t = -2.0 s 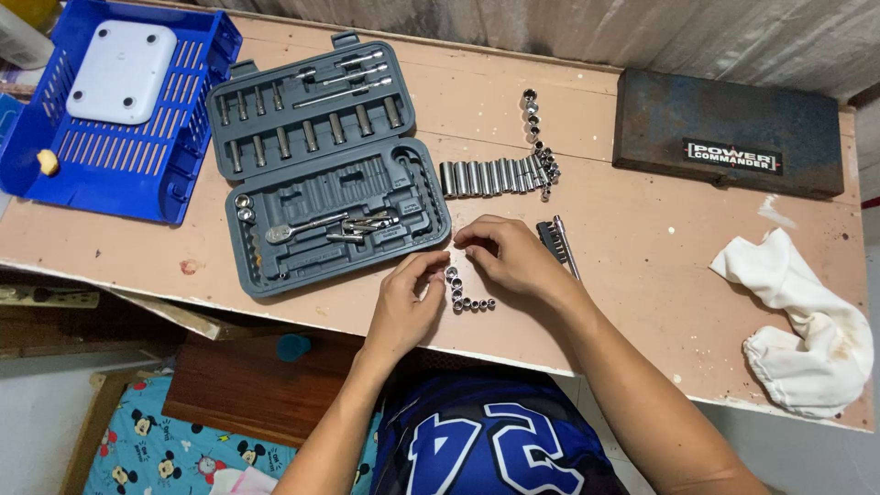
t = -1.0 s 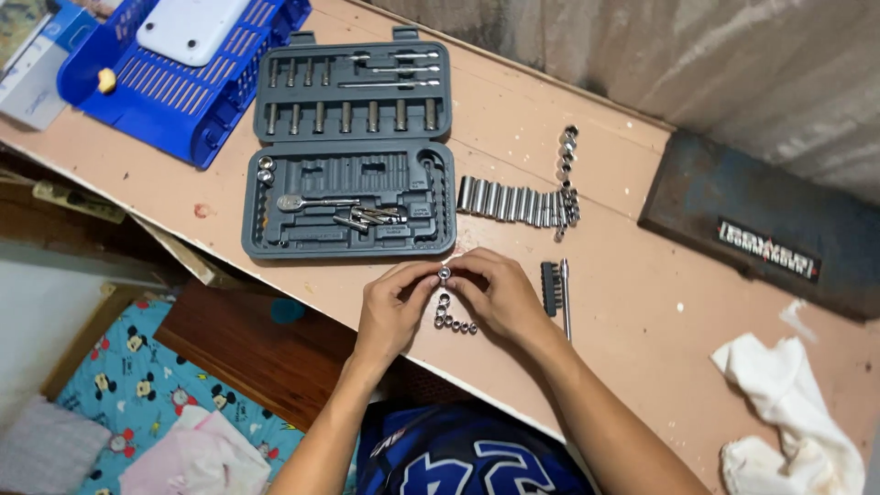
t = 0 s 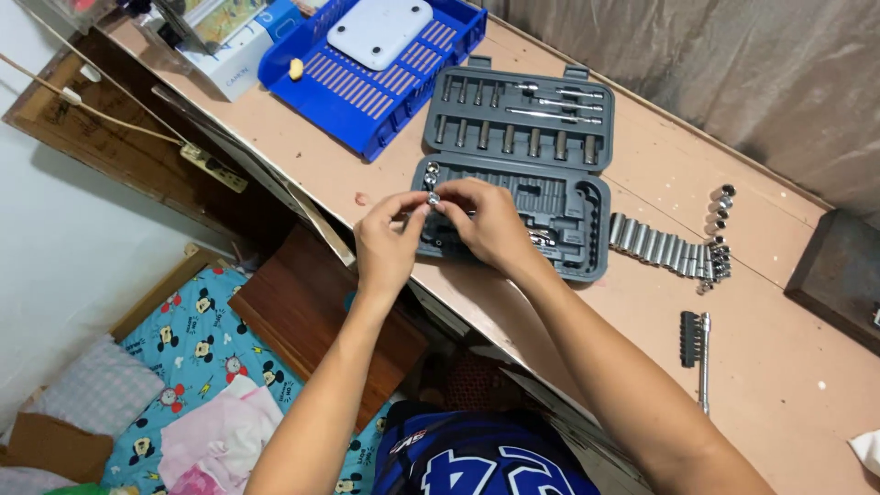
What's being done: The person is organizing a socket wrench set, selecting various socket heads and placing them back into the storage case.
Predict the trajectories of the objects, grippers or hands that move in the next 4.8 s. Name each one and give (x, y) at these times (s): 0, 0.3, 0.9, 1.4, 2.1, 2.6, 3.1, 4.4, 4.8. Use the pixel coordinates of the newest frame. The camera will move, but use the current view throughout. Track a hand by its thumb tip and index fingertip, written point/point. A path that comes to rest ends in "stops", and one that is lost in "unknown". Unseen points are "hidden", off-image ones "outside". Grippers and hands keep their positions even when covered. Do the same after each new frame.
short chrome socket: (584, 331) (584, 331) (584, 331) (584, 331) (588, 336) (592, 309) (598, 302) (434, 207) (430, 201)
left hand: (425, 205)/(424, 192) (411, 203)/(420, 182) (408, 213)/(424, 187) (539, 272)/(556, 260) (582, 322)/(599, 315) (608, 323)/(616, 298) (622, 318)/(626, 292) (428, 204)/(428, 197) (424, 202)/(425, 195)
right hand: (440, 204)/(437, 190) (433, 191)/(430, 179) (446, 191)/(443, 176) (596, 250)/(593, 239) (610, 341)/(604, 323) (613, 321)/(600, 305) (621, 317)/(615, 298) (434, 213)/(434, 200) (434, 207)/(434, 197)

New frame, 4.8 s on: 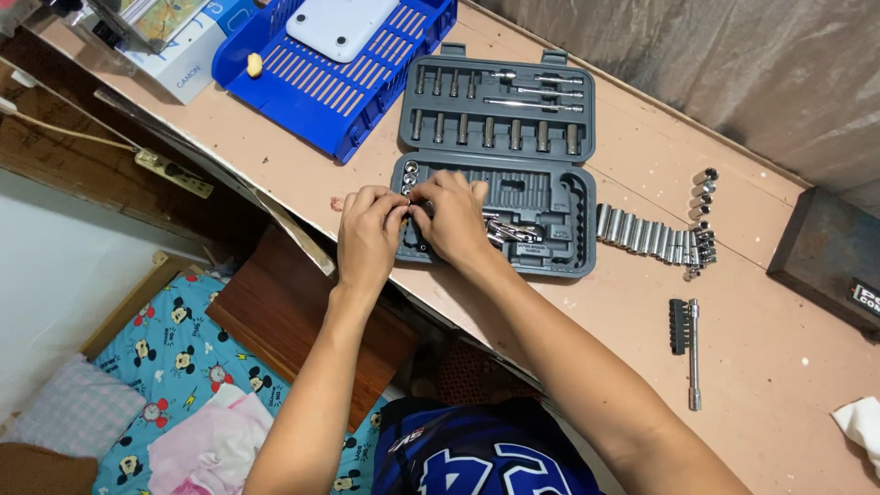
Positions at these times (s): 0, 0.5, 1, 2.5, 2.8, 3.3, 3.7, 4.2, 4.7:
short chrome socket: (569, 339) (569, 339) (569, 339) (573, 286) (571, 274) (552, 266) (535, 256) (531, 253) (473, 238)
left hand: (403, 207)/(403, 200) (439, 227)/(446, 210) (565, 309)/(576, 292) (594, 295)/(597, 283) (590, 283)/(600, 269) (567, 276)/(568, 264) (541, 264)/(539, 242) (531, 259)/(538, 242) (469, 240)/(477, 230)
right hand: (413, 211)/(412, 200) (507, 215)/(506, 203) (606, 303)/(602, 290) (596, 300)/(595, 283) (590, 287)/(590, 269) (570, 277)/(567, 262) (556, 274)/(551, 256) (557, 268)/(556, 254) (488, 257)/(486, 239)

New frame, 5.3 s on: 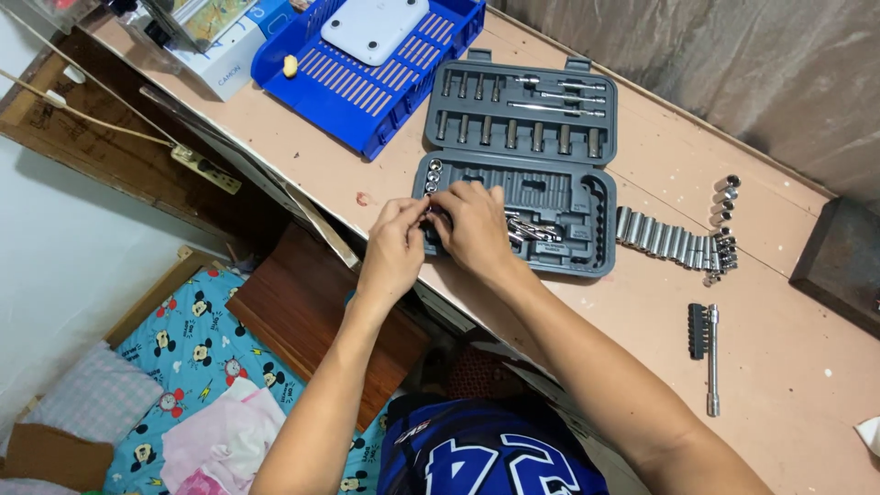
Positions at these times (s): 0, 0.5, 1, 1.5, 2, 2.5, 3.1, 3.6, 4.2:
bunch of chrome adapters and bits: (531, 230) (531, 230) (507, 229) (510, 238) (505, 236) (478, 235) (526, 234) (533, 239) (526, 237)
left hand: (413, 226)/(426, 198) (409, 226)/(421, 197) (438, 229)/(436, 213) (486, 238)/(495, 228) (494, 232)/(498, 222) (446, 221)/(449, 209) (491, 219)/(495, 209) (511, 233)/(505, 227) (519, 246)/(509, 233)
right hand: (432, 216)/(431, 203) (429, 214)/(436, 213) (512, 216)/(512, 209) (519, 258)/(525, 242) (515, 248)/(519, 235) (491, 240)/(492, 230) (541, 242)/(534, 233) (566, 236)/(565, 224) (549, 233)/(548, 234)

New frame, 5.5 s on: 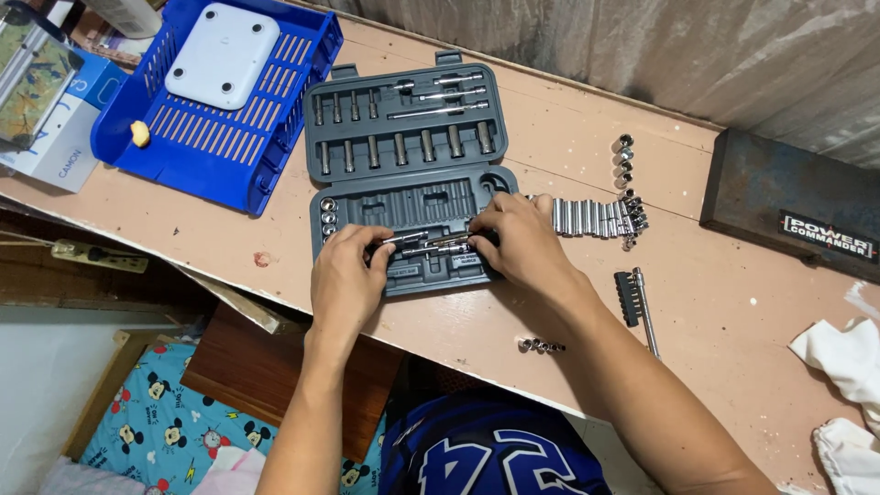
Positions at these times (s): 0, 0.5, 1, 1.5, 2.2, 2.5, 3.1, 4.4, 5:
tiny chrome socket: (562, 348) (562, 348) (562, 348) (562, 348) (562, 348) (562, 348) (567, 347) (561, 306) (381, 306)
small hex key: (458, 234) (455, 221) (476, 221) (541, 238) (539, 264) hidden hidden hidden hidden
left hand: (392, 246)/(387, 233) (388, 246)/(384, 233) (420, 261)/(416, 248) (489, 279)/(485, 262) (428, 261)/(425, 241) (460, 278)/(457, 264) (552, 367)/(549, 340) (554, 353)/(540, 320) (378, 346)/(370, 316)
right hand: (473, 243)/(474, 230) (483, 212)/(485, 206) (490, 225)/(487, 215) (554, 242)/(547, 232) (546, 268)/(541, 262) (559, 288)/(552, 281) (569, 372)/(566, 342) (587, 324)/(577, 303) (388, 322)/(371, 308)

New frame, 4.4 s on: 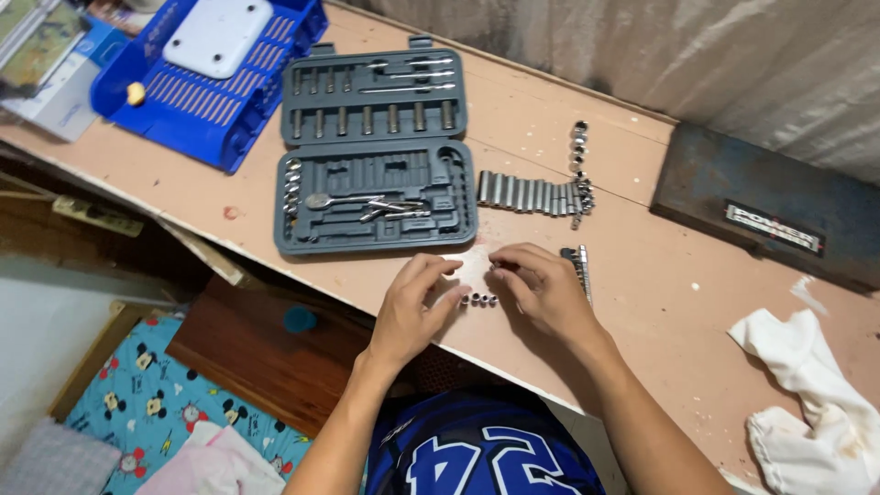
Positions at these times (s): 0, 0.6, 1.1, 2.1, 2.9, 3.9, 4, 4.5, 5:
tiny chrome socket: (492, 267) (321, 250) (276, 235) (303, 238) stops
tiny chrome socket: (492, 300) (492, 300) (492, 300) (492, 300) (484, 299) (354, 232) (322, 229) (276, 233) (295, 238)
left hand: (466, 294)/(458, 266) (304, 274)/(300, 246) (258, 263)/(256, 236) (320, 256)/(321, 232) (481, 311)/(478, 288) (327, 250)/(334, 222) (293, 251)/(298, 220) (247, 262)/(254, 235) (254, 260)/(252, 235)
right hand: (503, 275)/(495, 255) (318, 255)/(303, 240) (269, 237)/(258, 229) (399, 217)/(380, 206) (487, 306)/(484, 289) (353, 236)/(345, 221) (320, 232)/(311, 218) (276, 240)/(267, 232) (303, 217)/(277, 216)

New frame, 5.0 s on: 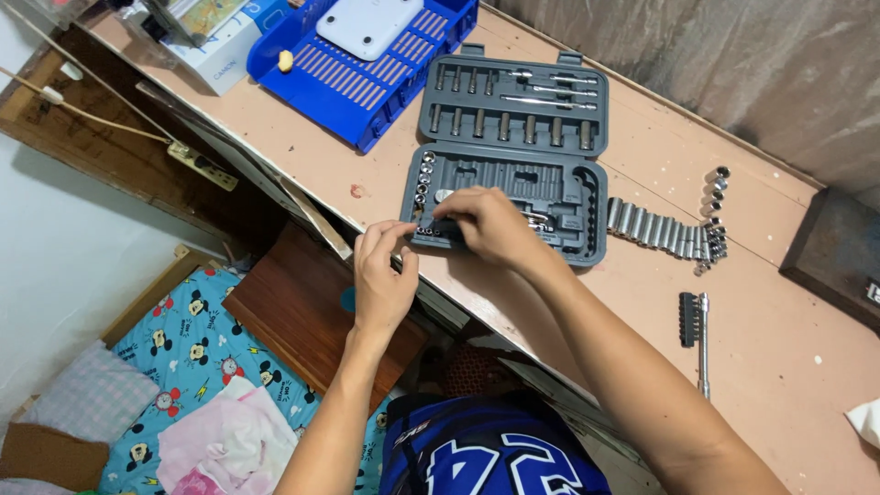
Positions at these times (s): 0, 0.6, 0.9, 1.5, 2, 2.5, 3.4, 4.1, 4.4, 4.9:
tiny chrome socket: (597, 331) (597, 331) (597, 331) (600, 334) (594, 286) (449, 228) (407, 222) (430, 230) stops
left hand: (407, 250)/(412, 225) (550, 292)/(554, 272) (601, 350)/(601, 319) (601, 347)/(601, 322) (593, 313)/(598, 283) (441, 257)/(450, 219) (404, 256)/(405, 222) (420, 254)/(429, 220) (512, 280)/(518, 253) (586, 342)/(590, 310)
right hand: (459, 218)/(435, 212) (592, 266)/(582, 256) (617, 337)/(609, 312) (617, 350)/(610, 323) (610, 296)/(605, 277) (467, 231)/(458, 214) (424, 227)/(408, 217) (456, 215)/(447, 201) (554, 239)/(544, 230) (598, 340)/(592, 313)

